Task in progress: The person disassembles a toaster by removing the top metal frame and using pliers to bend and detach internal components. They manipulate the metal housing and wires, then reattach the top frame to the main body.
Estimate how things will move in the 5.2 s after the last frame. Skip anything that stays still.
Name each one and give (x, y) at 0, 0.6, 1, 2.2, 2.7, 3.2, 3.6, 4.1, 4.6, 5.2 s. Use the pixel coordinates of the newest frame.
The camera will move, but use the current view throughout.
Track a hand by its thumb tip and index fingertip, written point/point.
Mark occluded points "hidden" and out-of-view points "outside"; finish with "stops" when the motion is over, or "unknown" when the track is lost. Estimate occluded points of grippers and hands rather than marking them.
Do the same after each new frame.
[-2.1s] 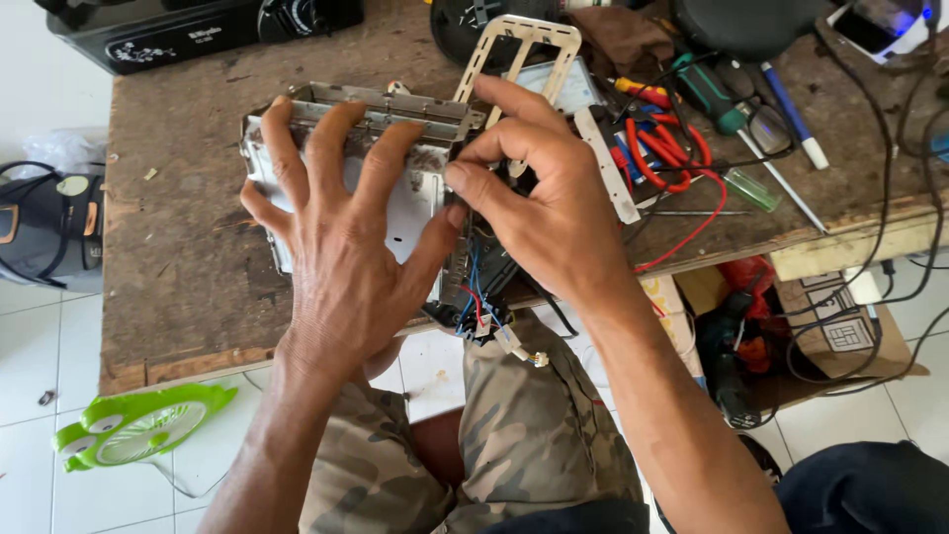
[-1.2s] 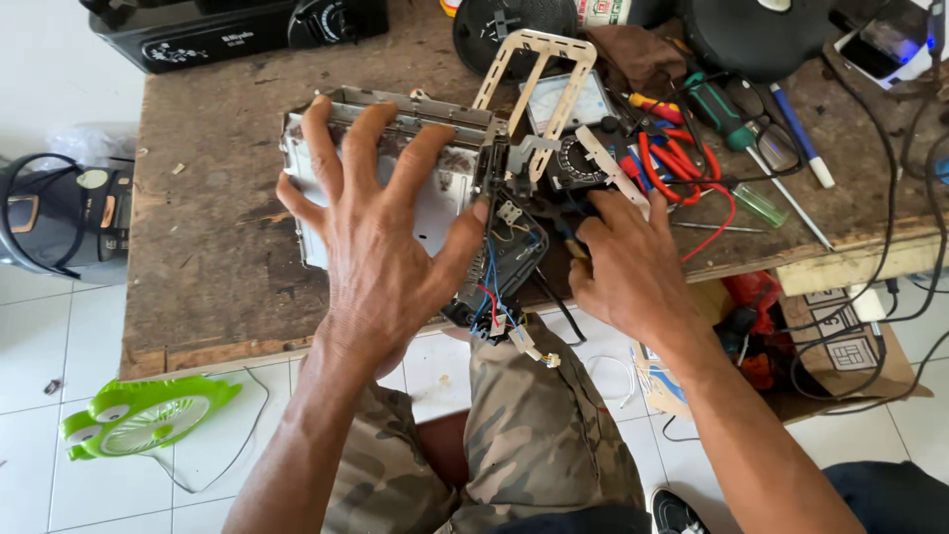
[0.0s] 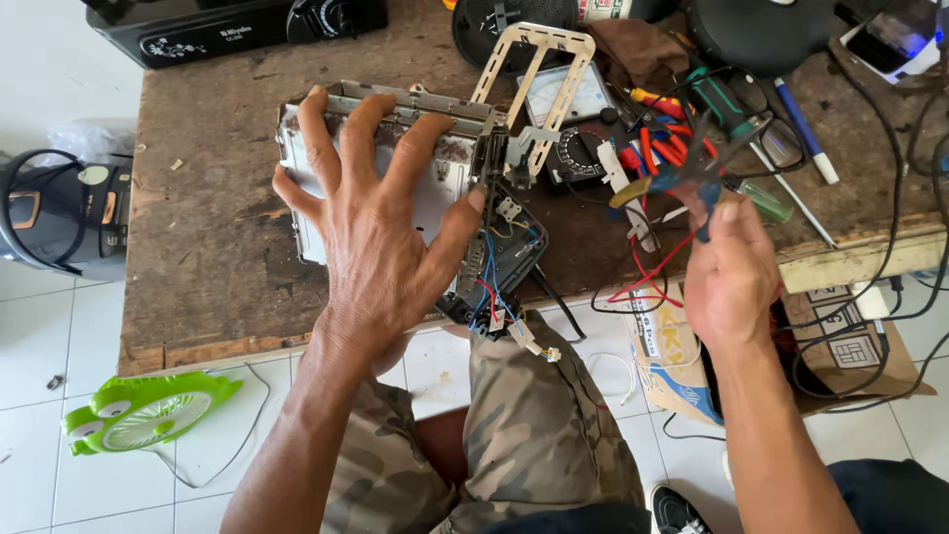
blue and yellow needle-nose pliers: (688, 178) (772, 155) (652, 232) (560, 232) (564, 236) (557, 236) (559, 241) (557, 250) (592, 249) (558, 262)
white plastic strip: (626, 193) (601, 193) stops
left hand: (484, 196)/(450, 130) (481, 201)/(444, 131) (479, 202)/(445, 134) (478, 196)/(441, 131) (475, 198)/(441, 130) (475, 198)/(442, 131) (477, 200)/(441, 135) (477, 203)/(441, 134) (489, 213)/(448, 125) (474, 237)/(446, 121)
right hand: (725, 206)/(695, 191) (792, 222)/(758, 245) (628, 287)/(695, 182) (576, 258)/(579, 204) (566, 274)/(576, 211) (569, 264)/(573, 211) (559, 280)/(550, 267) (562, 281)/(550, 289) (588, 290)/(582, 244) (563, 288)/(575, 229)

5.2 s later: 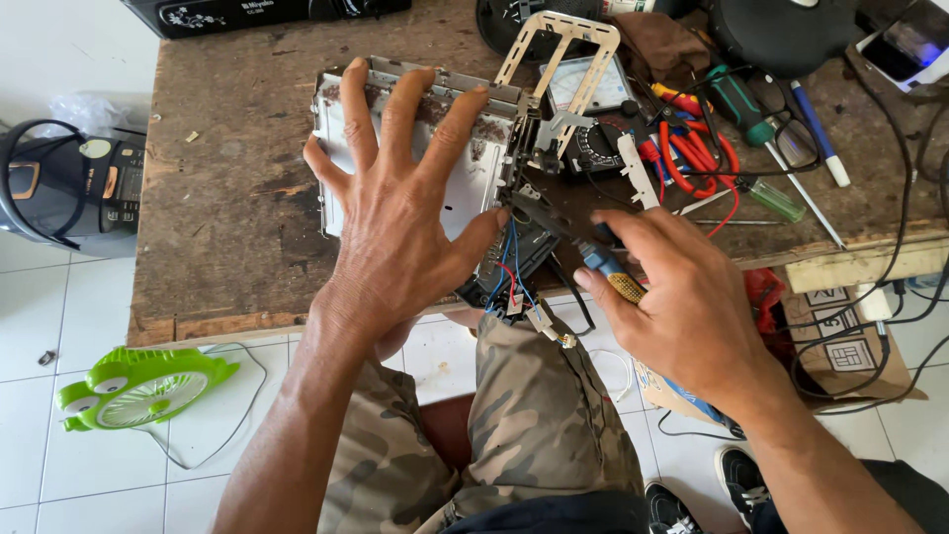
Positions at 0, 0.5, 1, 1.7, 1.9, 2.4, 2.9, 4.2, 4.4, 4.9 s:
blue and yellow needle-nose pliers: (583, 248) (572, 254) (573, 251) (578, 250) (578, 251) (576, 263) (588, 260) (568, 278) stops
left hand: (499, 220)/(481, 100) (492, 232)/(481, 94) (491, 230)/(483, 95) (491, 232)/(481, 98) (493, 232)/(483, 97) (488, 242)/(482, 103) (494, 240)/(481, 99) (494, 228)/(480, 93) stops
right hand: (585, 274)/(599, 216) (573, 276)/(584, 220) (577, 272)/(586, 222) (591, 271)/(592, 223) (590, 270)/(590, 225) (576, 299)/(574, 313) (587, 300)/(573, 269) (589, 303)/(580, 246) (587, 299)/(581, 246) (585, 305)/(573, 258)

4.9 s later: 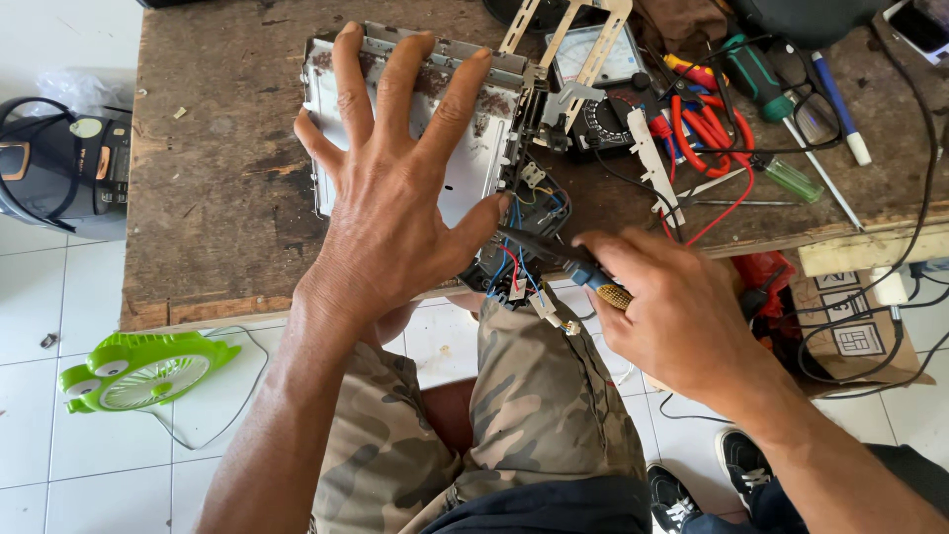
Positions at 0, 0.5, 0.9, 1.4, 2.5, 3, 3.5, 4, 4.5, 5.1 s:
blue and yellow needle-nose pliers: (575, 264) (569, 274) (598, 277) (577, 271) (564, 273) (564, 278) (596, 295) (508, 346) (587, 303) (525, 219)
left hand: (498, 210)/(483, 61) (495, 209)/(484, 61) (513, 210)/(481, 57) (496, 206)/(480, 55) (491, 207)/(478, 56) (494, 209)/(479, 61) (500, 218)/(479, 57) (462, 231)/(477, 40) (471, 231)/(481, 22) (467, 235)/(393, 39)
right hand: (591, 291)/(579, 242) (570, 308)/(553, 314) (595, 311)/(578, 304) (577, 302)/(583, 256) (566, 303)/(565, 268) (559, 309)/(559, 321) (593, 335)/(568, 316) (510, 386)/(482, 352) (557, 329)/(592, 272) (491, 248)/(519, 188)

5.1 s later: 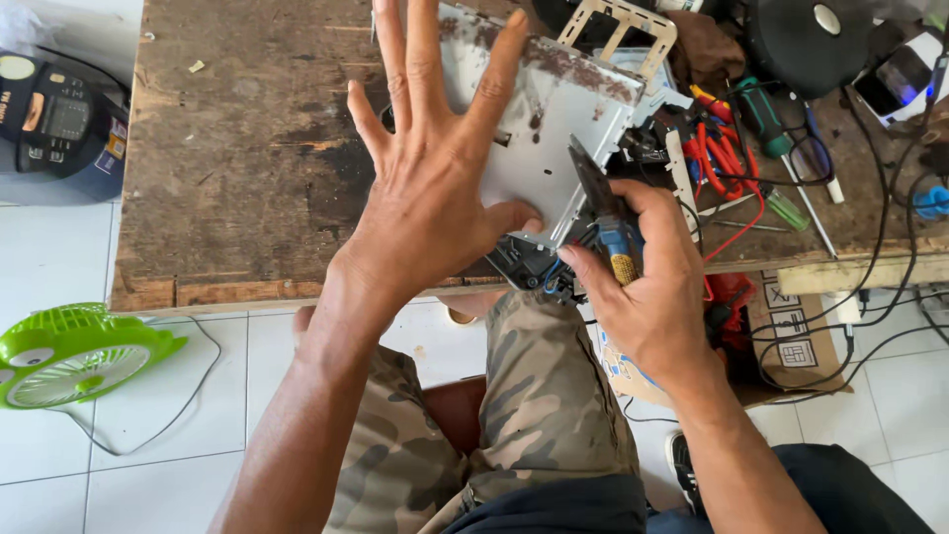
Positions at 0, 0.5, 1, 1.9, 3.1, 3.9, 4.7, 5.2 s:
rusty metal toaster housing: (516, 126) (518, 123) (531, 113) (532, 118) (516, 124) (569, 161) (568, 160) (571, 140)
blue and yellow needle-nose pliers: (609, 220) (616, 209) (610, 201) (652, 325) (573, 343) (614, 319) (611, 325) (724, 286)
left hand: (534, 231)/(519, 24) (515, 245)/(486, 36) (527, 215)/(549, 33) (537, 228)/(548, 35) (527, 181)/(401, 17) (601, 222)/(474, 121) (601, 228)/(507, 82) (590, 218)/(553, 29)
right hand: (568, 245)/(608, 189) (568, 244)/(616, 182) (574, 236)/(613, 175) (633, 365)/(623, 324) (572, 380)/(541, 338) (619, 339)/(586, 321) (607, 345)/(578, 332) (721, 301)/(733, 249)

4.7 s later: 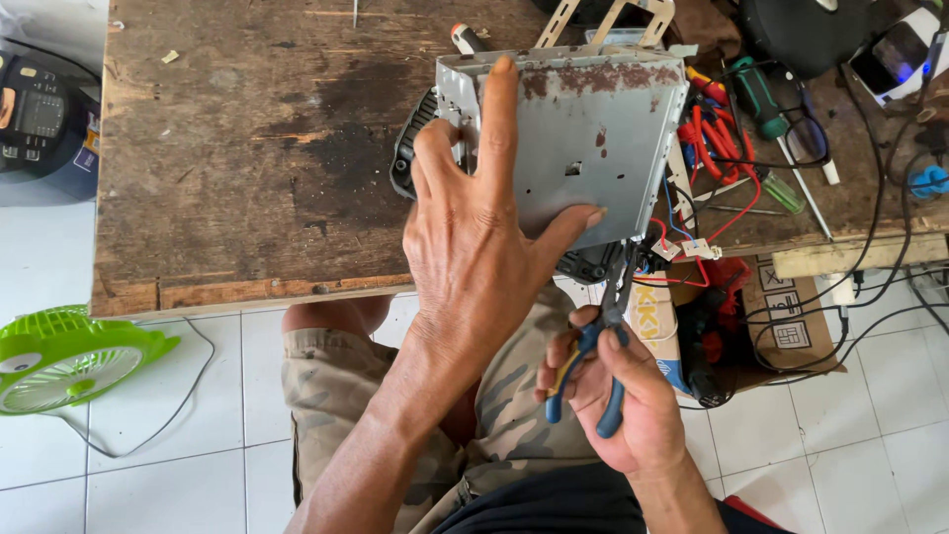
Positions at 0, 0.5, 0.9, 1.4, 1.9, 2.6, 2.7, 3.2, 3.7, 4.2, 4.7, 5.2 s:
rusty metal toaster housing: (564, 148) (566, 127) (575, 126) stops
blue and yellow needle-nose pliers: (609, 317) (723, 274) (710, 244) (708, 232) (708, 232) (713, 261) (727, 280) (664, 300) (661, 300) (660, 296) (677, 294) (666, 283)
left hand: (598, 218)/(498, 67) (586, 208)/(545, 10) (589, 212)/(554, 22) stops
right hand: (606, 337)/(576, 324) (720, 289)/(732, 236) (728, 265)/(708, 210) (731, 253)/(710, 203) (730, 256)/(710, 207) (711, 285)/(724, 233) (707, 300)/(716, 254) (684, 322)/(624, 318) (680, 318)/(626, 321) (675, 317)/(632, 324) (704, 318)/(649, 321) (686, 301)/(644, 310)

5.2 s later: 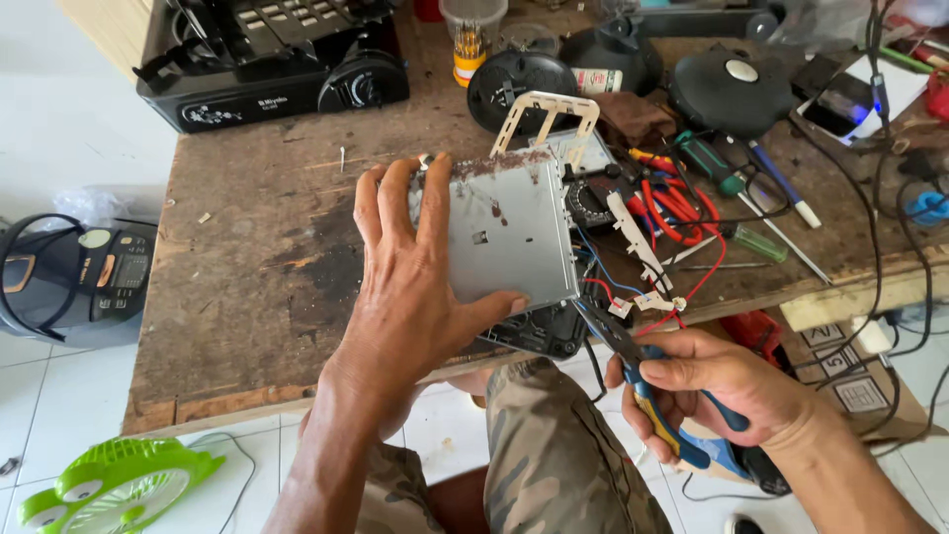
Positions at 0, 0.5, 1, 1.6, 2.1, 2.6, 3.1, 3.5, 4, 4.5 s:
blue and yellow needle-nose pliers: (630, 353) (619, 361) (605, 372) (620, 388) (520, 444) (453, 418) (400, 412) (388, 408) stops
left hand: (520, 304)/(448, 162) (527, 305)/(448, 162) (522, 305)/(447, 165) (505, 288)/(442, 160) (470, 274)/(407, 160) (448, 256)/(370, 150) (438, 248)/(392, 166) stops
right hand: (649, 370)/(617, 384) (627, 383)/(602, 394) (605, 398)/(575, 398) (625, 429)/(584, 400) (511, 492)/(492, 459) (441, 452)/(423, 434) (373, 448)/(368, 419) (359, 432)/(361, 403) (355, 428)/(361, 399) (358, 424)/(358, 399)

